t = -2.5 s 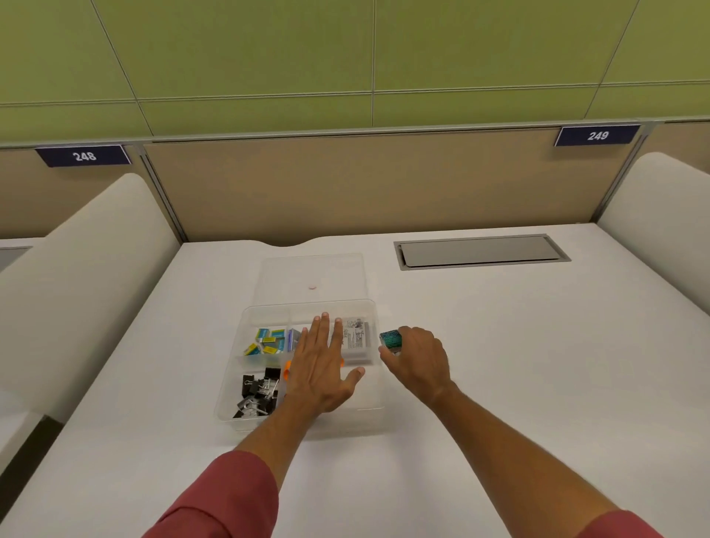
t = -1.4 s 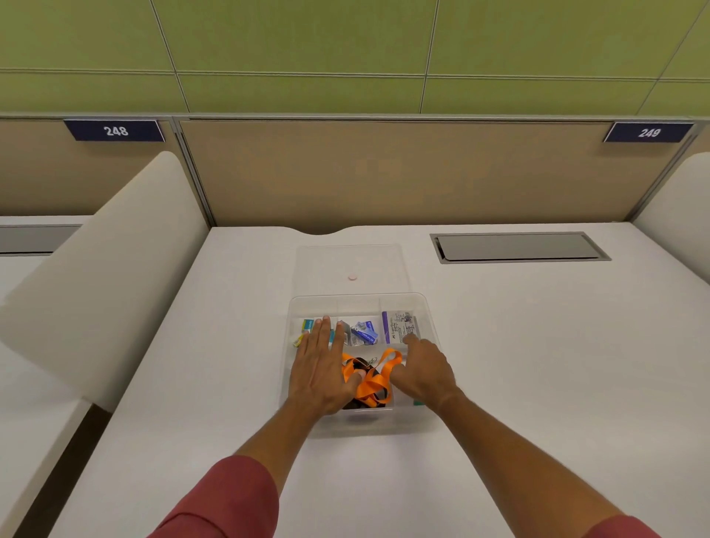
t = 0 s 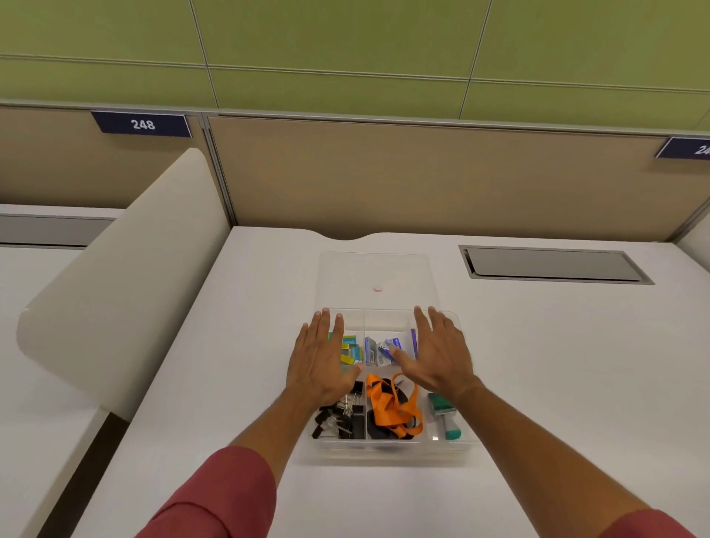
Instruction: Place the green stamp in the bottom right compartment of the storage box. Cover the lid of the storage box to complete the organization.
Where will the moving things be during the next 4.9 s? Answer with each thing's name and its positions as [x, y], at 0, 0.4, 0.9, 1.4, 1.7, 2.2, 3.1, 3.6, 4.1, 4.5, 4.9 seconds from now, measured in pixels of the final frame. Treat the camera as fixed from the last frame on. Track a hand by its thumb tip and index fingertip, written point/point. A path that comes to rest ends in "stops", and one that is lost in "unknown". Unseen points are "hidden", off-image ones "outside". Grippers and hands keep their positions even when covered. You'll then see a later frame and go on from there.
clear plastic lid with red dot: [377, 285] [377, 285] [377, 285] [378, 284] [381, 267] [385, 235] [391, 325] [393, 368] stops
left hand: [361, 360]/[337, 311] [358, 313]/[332, 281] [348, 292]/[318, 276] [339, 278]/[317, 273] [330, 258]/[312, 256] [306, 227]/[311, 227] [305, 322]/[298, 312] [313, 355]/[305, 348] [313, 361]/[307, 354] [313, 360]/[308, 350] [312, 353]/[308, 354]
right hand: [391, 346]/[419, 306] [399, 305]/[427, 278] [408, 284]/[432, 286] [423, 284]/[434, 287] [433, 267]/[446, 262] [457, 241]/[460, 231] [473, 320]/[474, 316] [470, 358]/[474, 358] [470, 362]/[473, 360] [467, 361]/[471, 349] [465, 355]/[469, 351]

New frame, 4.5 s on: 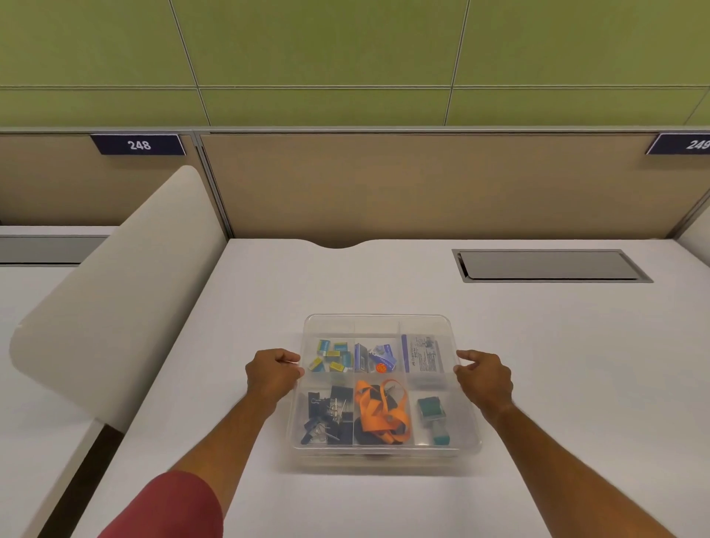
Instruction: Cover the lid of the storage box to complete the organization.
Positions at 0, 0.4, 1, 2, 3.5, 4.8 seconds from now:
left hand: [303, 369]/[297, 359] [302, 362]/[297, 363] [310, 314]/[305, 325] [314, 313]/[306, 324] [294, 428]/[289, 424] [335, 438]/[292, 386]
right hand: [456, 366]/[461, 353] [454, 360]/[459, 356] [440, 313]/[448, 321] [434, 311]/[440, 322] [475, 423]/[476, 407] [417, 435]/[455, 388]

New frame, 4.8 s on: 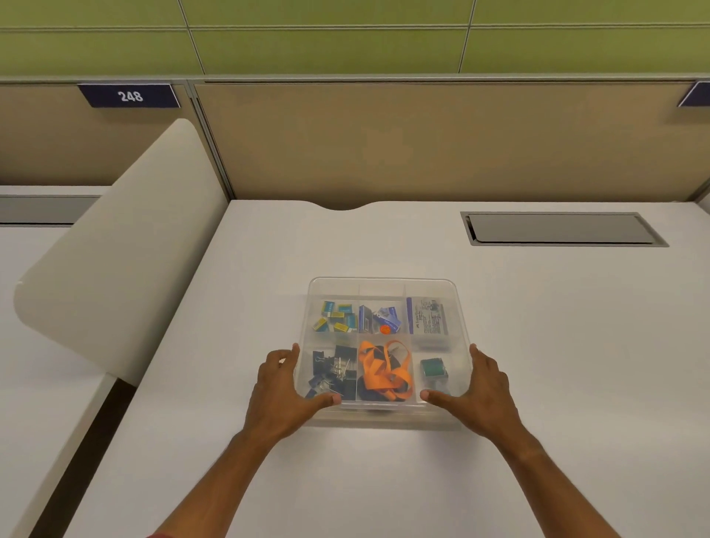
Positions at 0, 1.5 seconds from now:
left hand: [339, 393]/[297, 344] [379, 317]/[363, 276]
right hand: [420, 391]/[459, 348] [368, 305]/[388, 274]

